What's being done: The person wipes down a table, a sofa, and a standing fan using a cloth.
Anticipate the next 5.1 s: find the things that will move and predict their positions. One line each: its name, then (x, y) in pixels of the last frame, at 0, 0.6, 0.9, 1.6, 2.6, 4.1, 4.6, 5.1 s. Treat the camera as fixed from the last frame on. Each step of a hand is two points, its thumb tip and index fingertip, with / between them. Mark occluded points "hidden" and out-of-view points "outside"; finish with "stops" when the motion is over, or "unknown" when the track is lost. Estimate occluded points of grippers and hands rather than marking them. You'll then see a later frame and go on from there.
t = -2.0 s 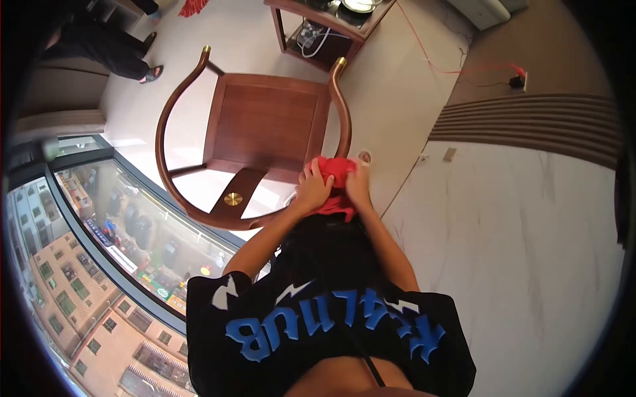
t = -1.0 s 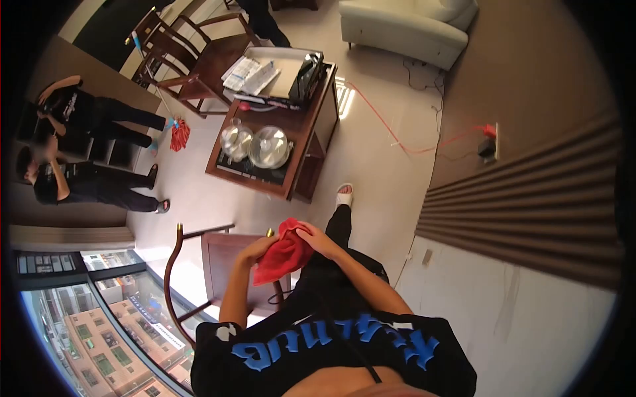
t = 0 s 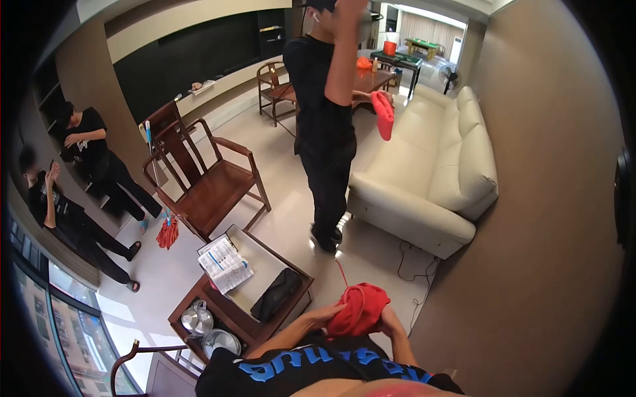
red cloth: (359, 310) (372, 246) (369, 231) (334, 131) (340, 93) (365, 83) stops
left hand: (348, 305)/(353, 302) (374, 239)/(371, 242) (371, 217)/(369, 223) (325, 116)/(329, 120) (335, 94)/(328, 94) (370, 84)/(366, 83) (368, 85)/(363, 84) (366, 83)/(360, 82)
right hand: (376, 296)/(366, 294) (399, 246)/(391, 252) (380, 232)/(372, 234) (352, 134)/(350, 142) (351, 86)/(354, 86) (369, 83)/(367, 82) (367, 81)/(365, 80) (366, 79)/(364, 75)

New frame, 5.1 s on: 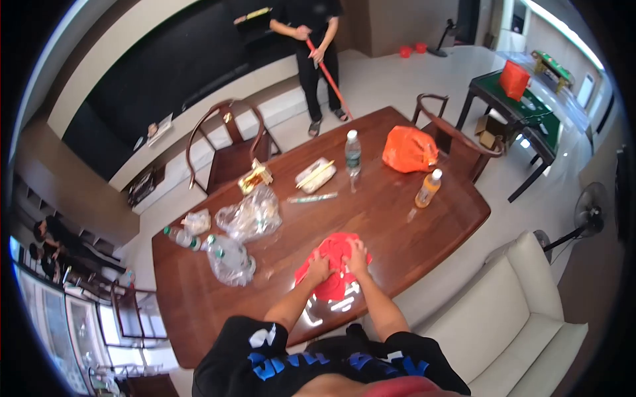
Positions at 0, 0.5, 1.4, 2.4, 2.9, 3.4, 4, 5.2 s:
red cloth: (334, 264) (313, 311) (184, 306) (192, 348) (187, 307) (183, 343) (182, 310) (177, 299)
left hand: (337, 272)/(327, 259) (317, 322)/(307, 306) (183, 309)/(175, 304) (190, 357)/(186, 346) (186, 309)/(180, 296) (167, 335)/(162, 328) (175, 308)/(172, 297) (177, 305)/(176, 299)
right hand: (343, 259)/(347, 242) (323, 303)/(328, 290) (192, 305)/(189, 295) (203, 355)/(199, 345) (193, 306)/(193, 298) (189, 323)/(196, 317) (182, 316)/(184, 304) (176, 305)/(184, 292)

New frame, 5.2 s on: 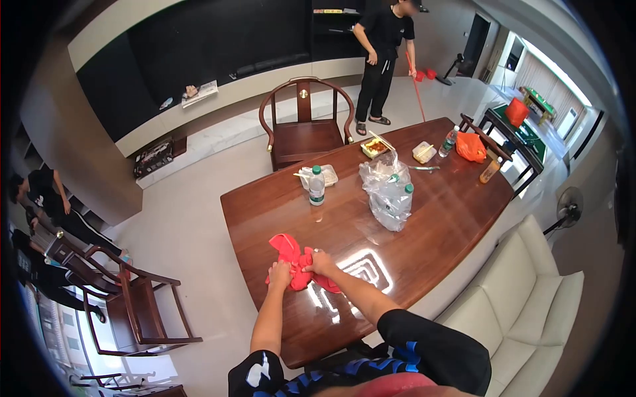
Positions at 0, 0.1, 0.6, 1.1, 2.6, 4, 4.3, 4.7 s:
red cloth: (298, 266) (304, 271) (324, 319) (285, 247) (319, 294) (382, 297) (438, 248) (465, 234)
left hand: (292, 276)/(290, 267) (291, 278)/(288, 273) (322, 349)/(310, 331) (268, 251)/(270, 245) (310, 338)/(304, 324) (350, 323)/(340, 305) (395, 312)/(377, 297) (443, 272)/(437, 251)
right hand: (304, 272)/(311, 255) (309, 275)/(314, 258) (350, 333)/(353, 311) (307, 250)/(305, 236) (323, 329)/(322, 308) (403, 300)/(398, 292) (453, 237)/(449, 234) (468, 243)/(467, 235)

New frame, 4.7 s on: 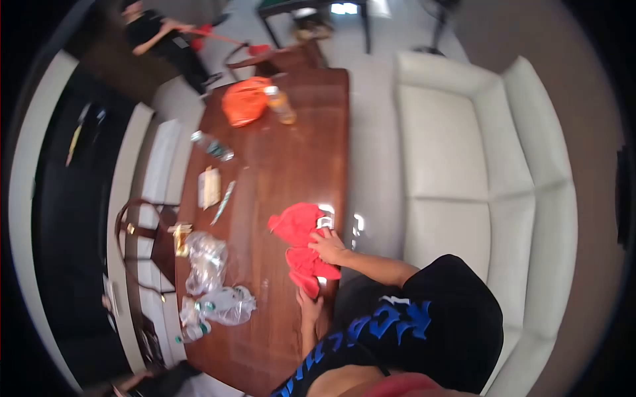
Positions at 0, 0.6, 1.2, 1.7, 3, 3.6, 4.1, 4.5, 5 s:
red cloth: (306, 245) (403, 158) (444, 166) (446, 128) (478, 150) (448, 156) (468, 163) (419, 159) (385, 79)
left hand: (322, 298)/(299, 286) (398, 163)/(400, 149) (398, 144)/(399, 140) (400, 103)/(403, 98) (475, 141)/(479, 133) (448, 149)/(455, 146) (464, 158)/(475, 156) (412, 149)/(413, 145) (388, 62)/(383, 64)
right hand: (319, 249)/(310, 241) (400, 159)/(412, 141) (441, 165)/(453, 160) (436, 138)/(445, 131) (477, 156)/(483, 159) (443, 167)/(449, 171) (458, 170)/(466, 175) (420, 167)/(423, 167) (390, 86)/(386, 89)

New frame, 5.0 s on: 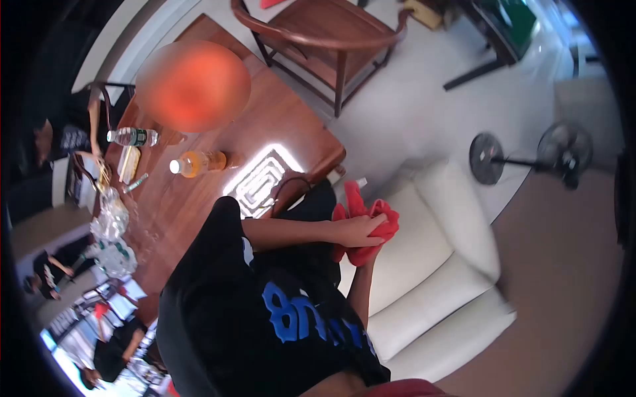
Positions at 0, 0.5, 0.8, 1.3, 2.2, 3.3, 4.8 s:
red cloth: (366, 224) (299, 130) (279, 126) (283, 126) (283, 126) hidden (281, 131)
orange plastic bag: (197, 84) (197, 84) (194, 83) (197, 89) (193, 89) (165, 125) (167, 211)
left hand: (378, 240)/(377, 226) (287, 128)/(277, 109) (227, 88)/(222, 70) (215, 103)/(213, 98) (180, 114)/(180, 113) (112, 117)/(120, 112) (124, 236)/(129, 232)
right hand: (372, 222)/(369, 213) (303, 135)/(314, 121) (278, 158)/(274, 127) (281, 156)/(277, 127) (285, 156)/(279, 128) unknown

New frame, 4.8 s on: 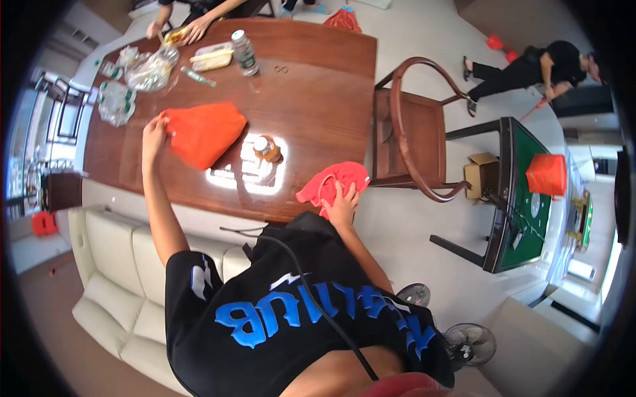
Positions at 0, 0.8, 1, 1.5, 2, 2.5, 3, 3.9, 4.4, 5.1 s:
red cloth: (335, 185) (338, 187) (338, 187) (340, 163) (330, 145) (326, 174) (330, 182) (322, 156) (324, 199) (320, 135)
amber drink bottle with white cap: (267, 150) (267, 150) (267, 150) (255, 151) (253, 158) (234, 155) stops
left hand: (163, 118)/(169, 119) (189, 118)/(180, 100) (257, 128)/(250, 110) (255, 142)/(247, 137) (259, 137)/(247, 129) (324, 190)/(329, 162) (314, 199)/(337, 174) (299, 169)/(302, 152) (317, 205)/(313, 190) (312, 128)/(314, 112)
right hand: (323, 201)/(338, 181) (325, 205)/(338, 185) (326, 206)/(338, 185) (329, 172)/(338, 153) (322, 164)/(328, 144) (324, 185)/(325, 168) (340, 206)/(335, 188) (350, 206)/(340, 192) (343, 227)/(344, 212) (334, 180)/(335, 163)

